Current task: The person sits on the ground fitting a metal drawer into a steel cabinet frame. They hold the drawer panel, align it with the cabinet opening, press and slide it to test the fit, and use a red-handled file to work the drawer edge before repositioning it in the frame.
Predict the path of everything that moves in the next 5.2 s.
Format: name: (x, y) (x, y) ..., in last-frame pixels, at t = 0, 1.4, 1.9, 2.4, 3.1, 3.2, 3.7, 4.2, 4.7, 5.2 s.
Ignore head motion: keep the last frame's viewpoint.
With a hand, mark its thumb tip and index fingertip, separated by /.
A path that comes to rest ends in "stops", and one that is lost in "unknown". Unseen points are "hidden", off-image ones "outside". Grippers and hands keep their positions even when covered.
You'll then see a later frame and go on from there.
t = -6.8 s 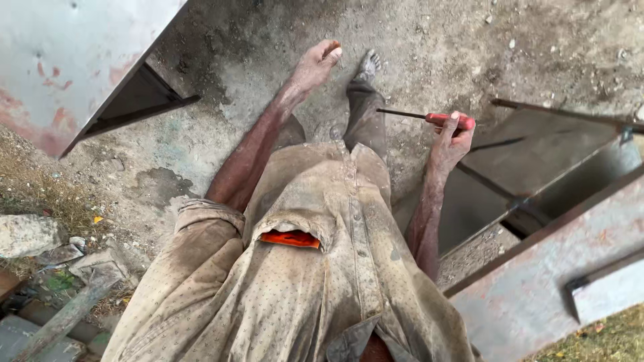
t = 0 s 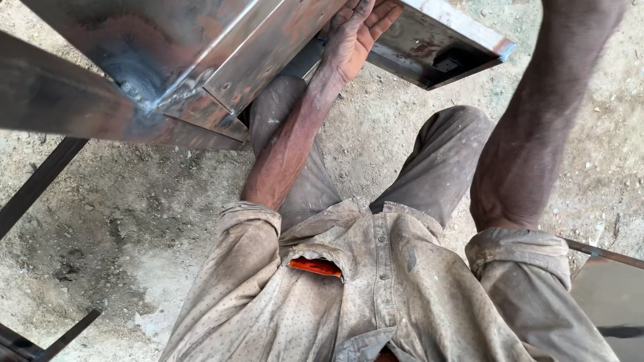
metal drawer panel: (438, 42) (422, 41) (441, 51) (435, 63) (426, 57) (429, 57) stops
left hand: outside outside outside outside (355, 1)/outside stops

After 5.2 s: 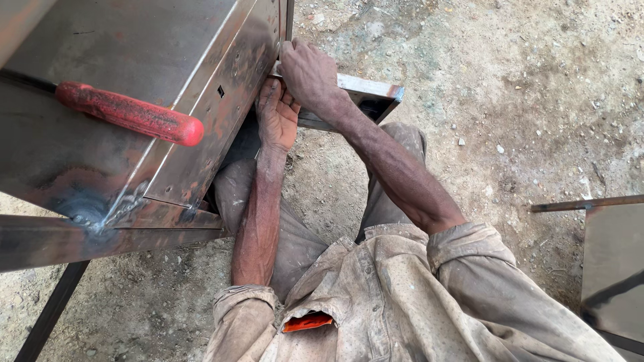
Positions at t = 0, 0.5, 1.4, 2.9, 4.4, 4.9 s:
metal drawer panel: (352, 101) (353, 101) (350, 101) (342, 92) (339, 103) (340, 104)
right hand: (280, 63)/(289, 49) (278, 59)/(287, 48) (284, 64)/(289, 52) (440, 58)/(440, 52) (389, 118)/(398, 102) (390, 125)/(400, 110)

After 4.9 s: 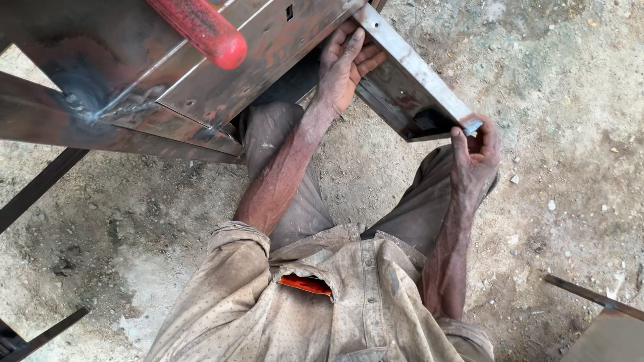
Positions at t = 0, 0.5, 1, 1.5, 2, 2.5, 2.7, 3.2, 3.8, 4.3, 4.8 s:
metal drawer panel: (413, 82) (408, 88) (413, 96) (503, 132) (488, 156) (474, 149) (477, 151) (469, 151) stops
small screw: hidden hidden hidden hidden hidden (494, 128) (479, 124) (468, 122) (468, 122) hidden hidden
left hand: (357, 36)/(364, 18) (359, 44)/(367, 42) (385, 68)/(389, 61) (469, 97)/(478, 89) (437, 122)/(445, 117) (436, 128)/(446, 122) (439, 130)/(449, 126) stops
right hand: (453, 129)/(473, 118) (447, 140)/(469, 128) (457, 141)/(476, 130) (562, 202)/(588, 198) (640, 212)/(623, 199) (504, 130)/(505, 127) (498, 133)/(493, 125) (483, 135)/(484, 125) (478, 135)/(481, 124) (472, 134)/(483, 131) (481, 141)/(487, 131)

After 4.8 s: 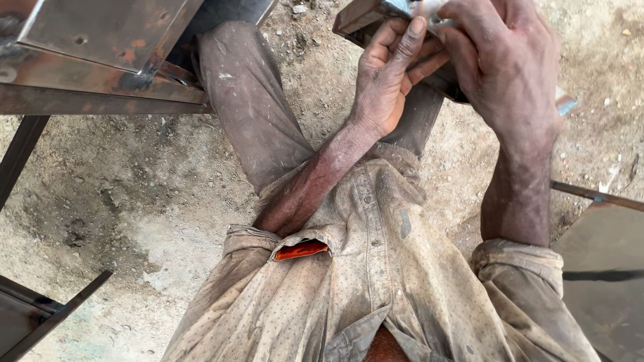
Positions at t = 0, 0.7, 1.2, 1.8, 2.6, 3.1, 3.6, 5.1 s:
metal drawer panel: (448, 55) (450, 57) (449, 60) (447, 58) (446, 58) (446, 59) (447, 56) (415, 55)
small screw: hidden (441, 20) hidden hidden (436, 17) hidden hidden (416, 6)
left hand: (412, 36)/(423, 31) (409, 33)/(422, 35) (409, 38)/(421, 39) (407, 35)/(418, 37) (401, 34)/(415, 39) (404, 37)/(418, 37) (405, 35)/(416, 43) (400, 30)/(394, 16)
right hand: (456, 39)/(462, 24) (452, 41)/(470, 26) (443, 32)/(469, 17) (442, 33)/(459, 19) (441, 26)/(457, 13) (452, 22)/(461, 14) (456, 28)/(462, 12) (439, 79)/(477, 40)

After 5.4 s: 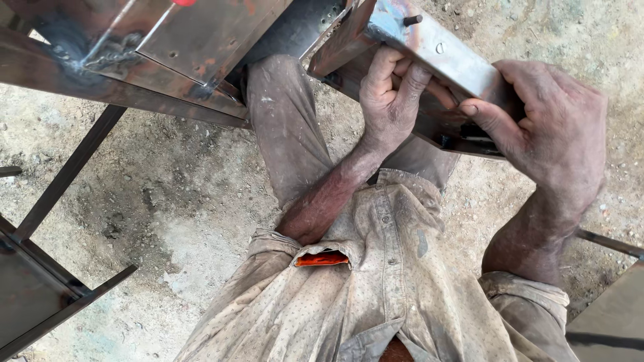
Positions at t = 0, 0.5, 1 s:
metal drawer panel: (433, 82) (422, 69) (422, 70)
left hand: (426, 70)/(425, 57) (415, 65)/(405, 54) (417, 61)/(417, 55)
right hand: (459, 116)/(499, 82) (447, 106)/(488, 71) (445, 113)/(485, 77)

